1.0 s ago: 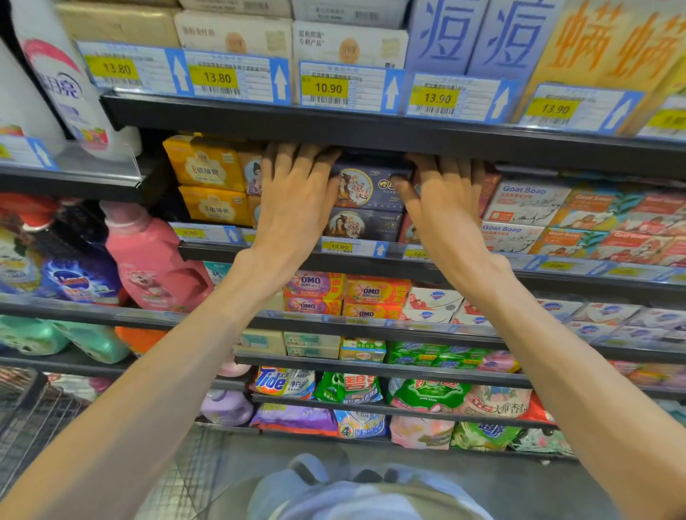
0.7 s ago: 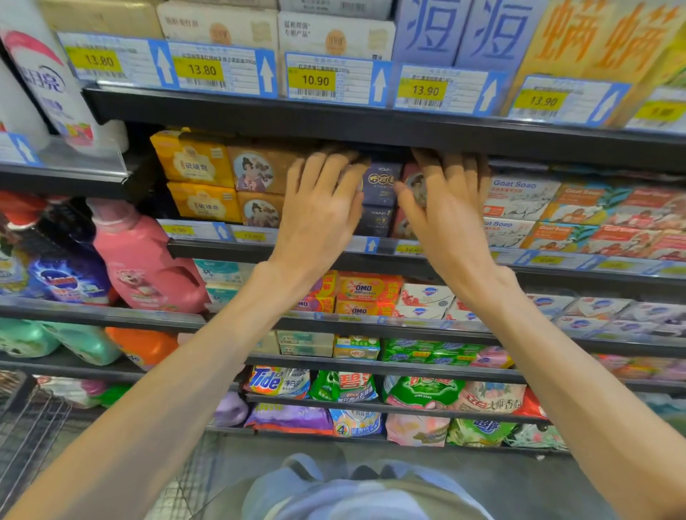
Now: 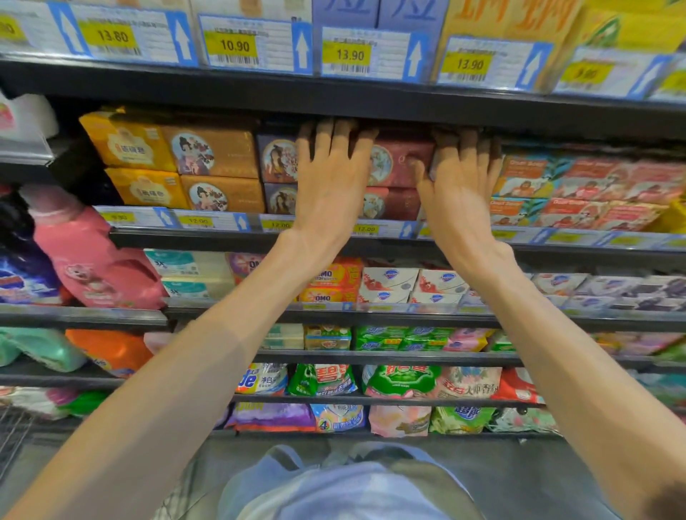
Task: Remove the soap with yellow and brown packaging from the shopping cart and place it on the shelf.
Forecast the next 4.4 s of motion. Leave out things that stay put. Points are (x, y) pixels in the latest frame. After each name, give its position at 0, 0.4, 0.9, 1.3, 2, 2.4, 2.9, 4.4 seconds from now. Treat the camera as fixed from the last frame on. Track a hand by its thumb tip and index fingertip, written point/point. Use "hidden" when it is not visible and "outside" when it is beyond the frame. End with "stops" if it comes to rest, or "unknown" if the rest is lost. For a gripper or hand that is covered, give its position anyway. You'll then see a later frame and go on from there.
white Goat Soap box: (466, 169) (466, 169) (466, 169) (466, 169) (466, 169) (466, 169) (458, 169) (426, 171)
left hand: (349, 167)/(349, 141) (351, 166)/(356, 138) (429, 238)/(441, 204) (487, 241)/(490, 200) (477, 237)/(478, 198) (467, 228)/(470, 195) (433, 167)/(431, 153) (505, 170)/(486, 157)
right hand: (421, 161)/(446, 144) (419, 158)/(446, 139) (477, 234)/(492, 204) (522, 234)/(534, 208) (528, 221)/(531, 191) (529, 218)/(529, 193) (485, 162)/(497, 158) (564, 164)/(563, 155)

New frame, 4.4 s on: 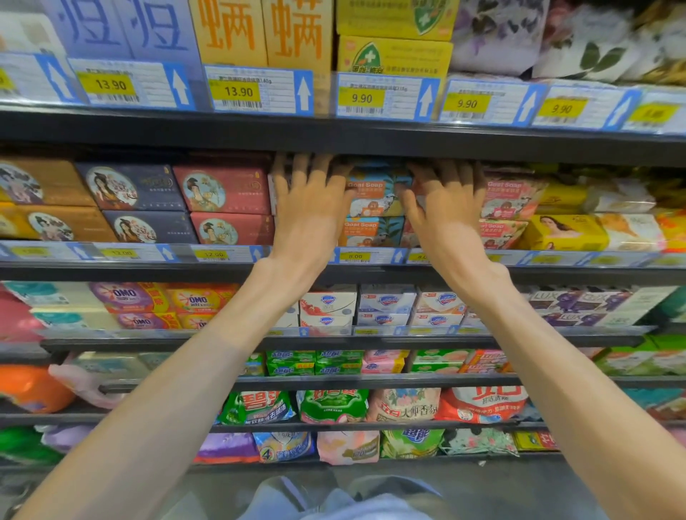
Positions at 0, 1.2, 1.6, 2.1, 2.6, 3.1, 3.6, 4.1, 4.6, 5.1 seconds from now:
coral Goat Soap box: (442, 195) (442, 195) (442, 195) (442, 195) (442, 195) (442, 195) (440, 196) (443, 195) (425, 194) (425, 194)
left hand: (346, 192)/(333, 179) (354, 190)/(344, 160) (424, 266)/(430, 236) (468, 254)/(472, 216) (462, 262)/(462, 227) (451, 222)/(451, 199) (413, 188)/(401, 181) (413, 189)/(398, 188) (482, 188)/(465, 184) (473, 190)/(463, 187)
right hand: (405, 183)/(414, 174) (418, 192)/(439, 188) (480, 258)/(493, 237) (504, 250)/(510, 220) (503, 252)/(505, 225) (504, 227)/(501, 205) (467, 182)/(467, 159) (468, 183)/(467, 167) (540, 192)/(548, 193) (537, 193)/(543, 190)

